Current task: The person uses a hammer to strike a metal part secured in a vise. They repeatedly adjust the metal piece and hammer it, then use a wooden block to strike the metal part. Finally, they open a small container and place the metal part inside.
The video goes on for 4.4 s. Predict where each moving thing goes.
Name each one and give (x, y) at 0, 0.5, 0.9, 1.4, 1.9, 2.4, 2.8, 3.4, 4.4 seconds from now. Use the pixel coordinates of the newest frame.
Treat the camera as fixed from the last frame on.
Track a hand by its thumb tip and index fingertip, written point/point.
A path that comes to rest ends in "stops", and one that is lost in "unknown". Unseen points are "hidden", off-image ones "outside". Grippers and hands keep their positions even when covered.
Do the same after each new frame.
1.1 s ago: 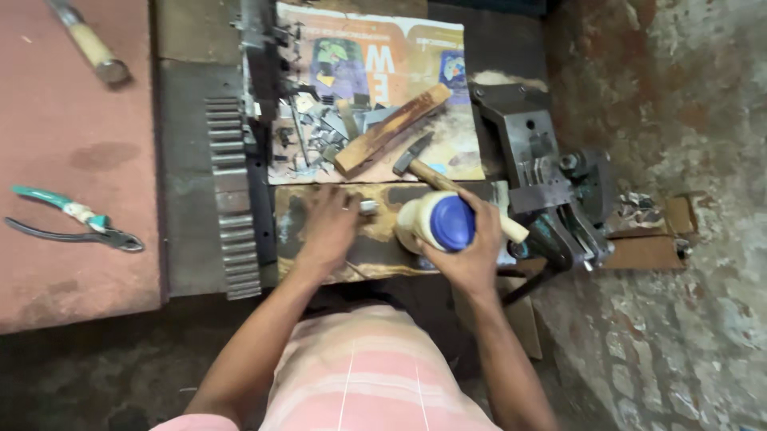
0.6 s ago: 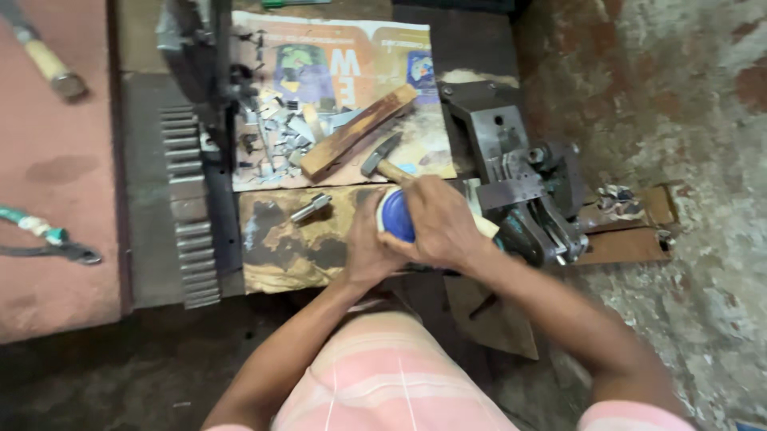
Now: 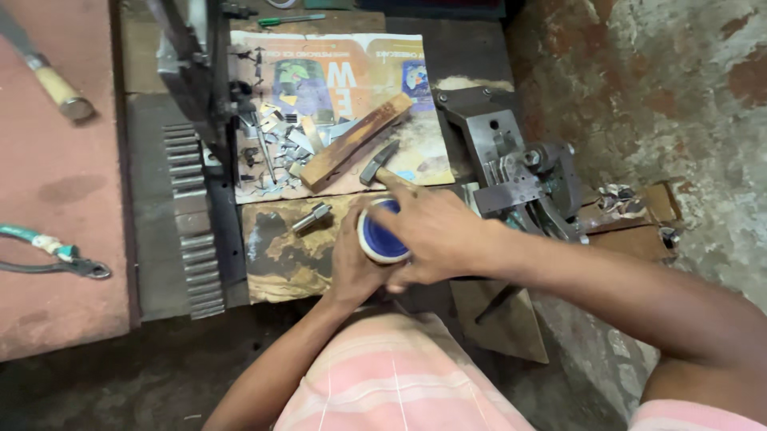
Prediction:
blue jar lid: (387, 229) (387, 224) (391, 225) (491, 225) (459, 238) (458, 240) (451, 243) (445, 233) (384, 227)
bolt-shaped steel part: (312, 218) (312, 218) (312, 218) (335, 217) (358, 187) (351, 168) (326, 173) (387, 204) hidden
left hand: (406, 259)/(357, 202) (406, 255)/(364, 200) (409, 253)/(370, 198) (340, 235)/(335, 203) (345, 220)/(354, 198) (347, 176)/(337, 163) (344, 192)/(336, 154) (396, 229)/(392, 189) (391, 263)/(374, 196)
right hand: (406, 269)/(376, 209) (389, 251)/(372, 205) (403, 255)/(367, 222) (486, 250)/(505, 193) (455, 256)/(471, 208) (450, 259)/(470, 212) (443, 262)/(465, 215) (434, 255)/(458, 207) (370, 262)/(366, 200)

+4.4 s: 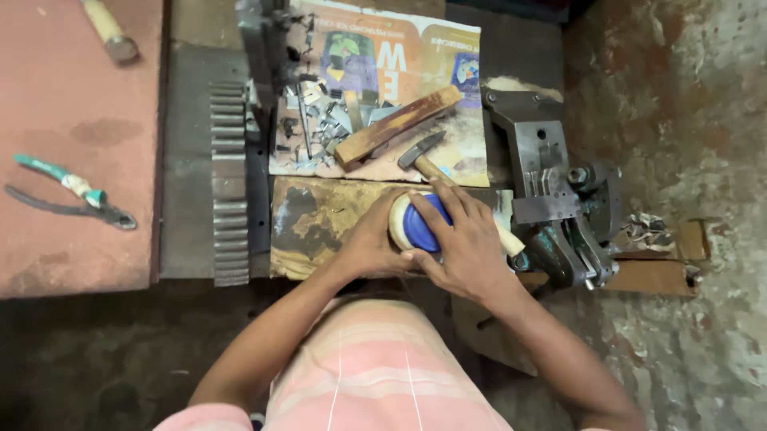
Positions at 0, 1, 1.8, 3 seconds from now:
cream plastic jar: (411, 223) (409, 217) (421, 228) (442, 10)
blue jar lid: (427, 224) (427, 212) (439, 233) outside
left hand: (421, 262)/(415, 189) (421, 261)/(413, 192) (424, 266)/(414, 195) (276, 210)/(239, 164)
right hand: (404, 258)/(413, 193) (404, 234)/(425, 186) (407, 251)/(452, 192) (443, 9)/outside

